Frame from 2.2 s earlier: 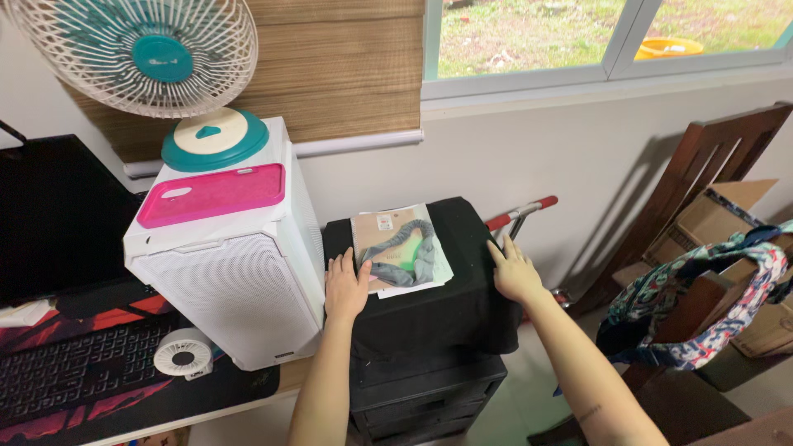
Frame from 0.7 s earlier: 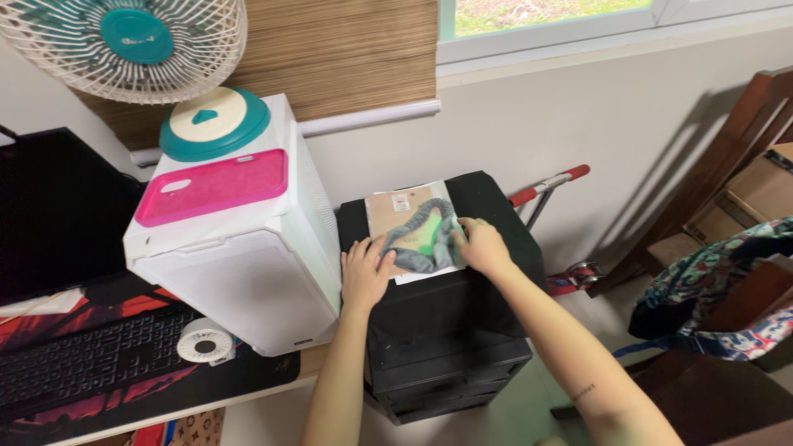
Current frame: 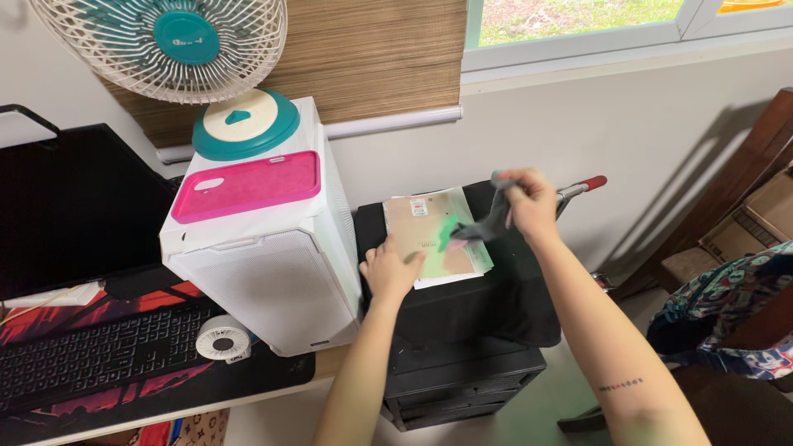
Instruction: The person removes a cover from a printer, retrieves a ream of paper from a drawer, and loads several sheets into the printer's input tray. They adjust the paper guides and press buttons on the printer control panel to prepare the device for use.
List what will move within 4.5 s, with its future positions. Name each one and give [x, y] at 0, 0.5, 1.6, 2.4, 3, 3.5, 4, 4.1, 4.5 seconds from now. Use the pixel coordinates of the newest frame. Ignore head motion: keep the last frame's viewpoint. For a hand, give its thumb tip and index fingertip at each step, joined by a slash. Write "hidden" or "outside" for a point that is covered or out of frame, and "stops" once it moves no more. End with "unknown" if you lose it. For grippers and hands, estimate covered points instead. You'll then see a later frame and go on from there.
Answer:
gray fabric headband: [487, 221] [496, 252] outside outside outside outside stops
tan notebook with loose papers: [434, 237] [446, 219] outside outside outside outside stops
black cloth printer cover: [458, 287] [458, 287] [458, 287] [458, 287] [458, 287] [458, 287] [454, 271] [452, 264] [479, 251]
left hand: [422, 259]/[392, 238] [432, 237]/[423, 217] outside outside outside [605, 305]/[610, 284] [379, 259]/[374, 256] [377, 255]/[376, 254] [407, 188]/[405, 183]
right hand: [507, 188]/[500, 179] [506, 247]/[494, 238] outside outside outside [654, 364]/[638, 331] [538, 255]/[537, 249] [535, 251]/[534, 246] [571, 175]/[566, 182]

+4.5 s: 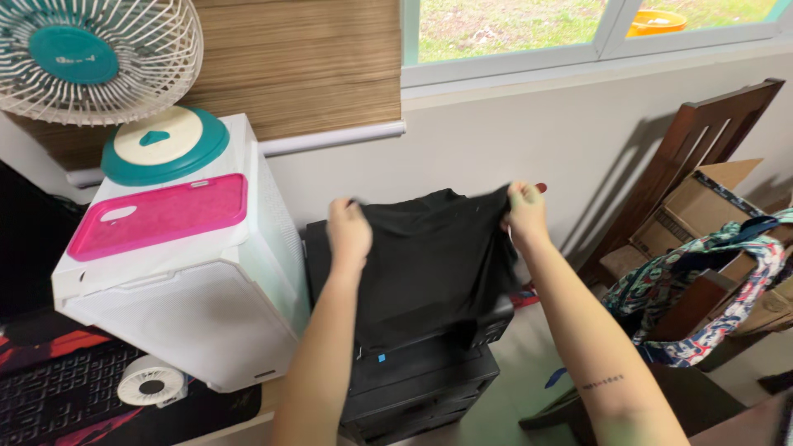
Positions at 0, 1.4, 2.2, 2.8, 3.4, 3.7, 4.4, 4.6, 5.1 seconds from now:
black cloth printer cover: [428, 266] outside [689, 237] stops
printer control panel: hidden [412, 328] [412, 328] [412, 328] [420, 331] [426, 338] [424, 346] stops
left hand: [354, 204]/[352, 198] [634, 292]/[639, 278] [352, 268]/[316, 253] [373, 285]/[339, 265] stops
right hand: [513, 186]/[509, 192] [735, 246]/[744, 216] [495, 256]/[496, 256] [474, 295]/[472, 280] [428, 355]/[426, 343] [444, 383]/[435, 366] [375, 385]/[378, 342] [443, 306]/[442, 282] [384, 393]/[378, 348]

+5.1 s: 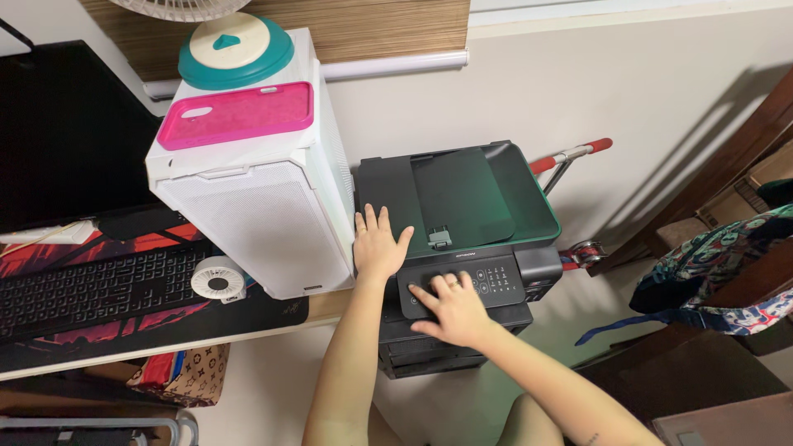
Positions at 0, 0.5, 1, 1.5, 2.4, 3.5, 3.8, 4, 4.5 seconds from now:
left hand: [410, 229]/[381, 207] [411, 229]/[381, 207] [408, 226]/[383, 208] [383, 286]/[386, 269] [33, 305]/outside [39, 256]/[33, 242] [46, 258]/[36, 240] [51, 262]/[38, 243] [86, 239]/[72, 222]
right hand: [417, 327]/[414, 286] [442, 285]/[438, 256] [483, 239]/[488, 209] [406, 279]/[399, 237] [100, 306]/[73, 273] [79, 341]/[87, 270] [66, 342]/[91, 268] [66, 340]/[92, 266] [93, 292]/[96, 214]

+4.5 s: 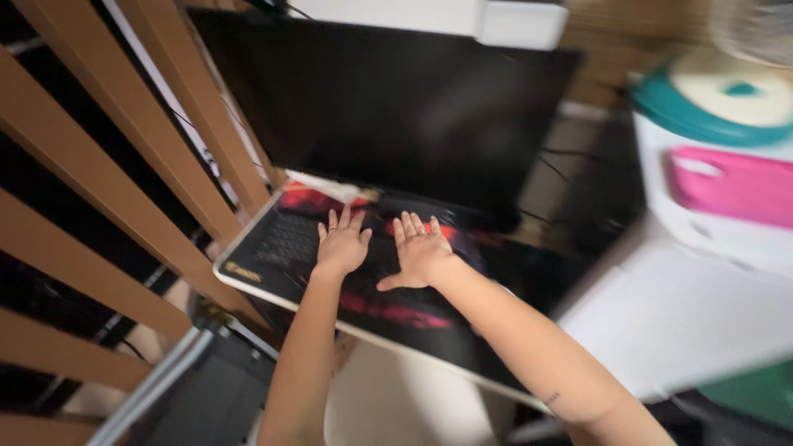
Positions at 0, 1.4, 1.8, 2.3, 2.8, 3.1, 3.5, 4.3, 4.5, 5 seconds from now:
left hand: [369, 231]/[360, 211] [742, 361]/[714, 321] [746, 373]/[722, 327] [743, 367]/[725, 329] [744, 367]/[724, 329] [742, 366]/[724, 329] [742, 364]/[724, 329] [738, 364]/[722, 328] [738, 365]/[721, 330] [732, 358]/[719, 333]
right hand: [381, 290]/[400, 218] outside outside outside outside outside outside/[734, 436] outside outside outside

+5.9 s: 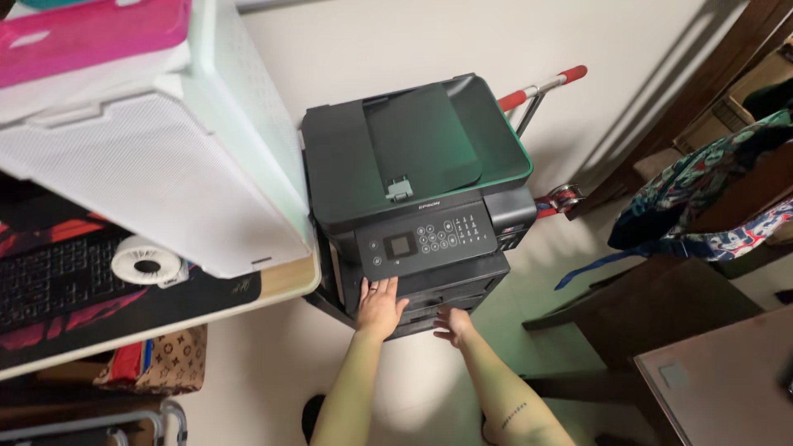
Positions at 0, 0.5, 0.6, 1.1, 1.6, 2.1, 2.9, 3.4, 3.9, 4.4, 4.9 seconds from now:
black plastic drawer: [428, 317] [426, 307] [426, 309] [426, 319] [433, 347] stops
red and orange pack of copy paper: hidden hidden hidden [420, 324] [420, 324] [418, 331] [421, 328] [420, 334] [427, 337] [424, 337] [427, 352]
left hand: [407, 298]/[394, 267] [408, 293]/[394, 262] [407, 293]/[393, 261] [407, 289]/[394, 262] [411, 288]/[398, 254] [409, 373]/[429, 354] [420, 317]/[427, 315] [416, 323]/[422, 324] [442, 362]/[445, 352] [439, 378]/[434, 373] [423, 341]/[417, 343]
right hand: [438, 301]/[433, 303] [427, 300]/[422, 299] [427, 302]/[423, 298] [431, 327]/[428, 325] [440, 383]/[431, 380] [462, 389]/[462, 365] [441, 353]/[437, 337] [454, 346]/[443, 333] [474, 342]/[469, 339] [476, 358]/[460, 351] [477, 331]/[454, 328]

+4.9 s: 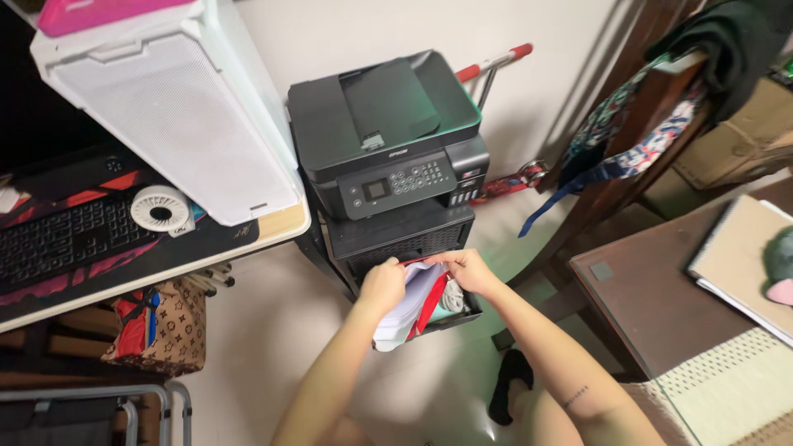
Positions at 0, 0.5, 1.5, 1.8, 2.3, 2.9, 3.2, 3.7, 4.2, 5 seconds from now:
red and orange pack of copy paper: [411, 301] [462, 277] [689, 280] [731, 267] stops
white sheets of paper: hidden hidden [681, 359] [700, 361] [570, 175] [456, 124] [440, 43] [394, 69] [412, 58] outside
left hand: [403, 274]/[399, 279] [473, 235]/[476, 233] [680, 336]/[671, 332] [650, 317]/[678, 317] [530, 95]/[525, 89] [409, 100]/[373, 80] [381, 48]/[385, 40] [367, 80]/[368, 81] [377, 71]/[380, 76] [386, 30]/[386, 5]
right hand: [447, 263]/[428, 262] [480, 276]/[462, 266] outside [712, 278]/[702, 231] [658, 119]/[596, 128] [491, 123]/[490, 122] [465, 66]/[464, 69] [431, 77]/[430, 78] [413, 17]/outside [471, 68]/[493, 21]

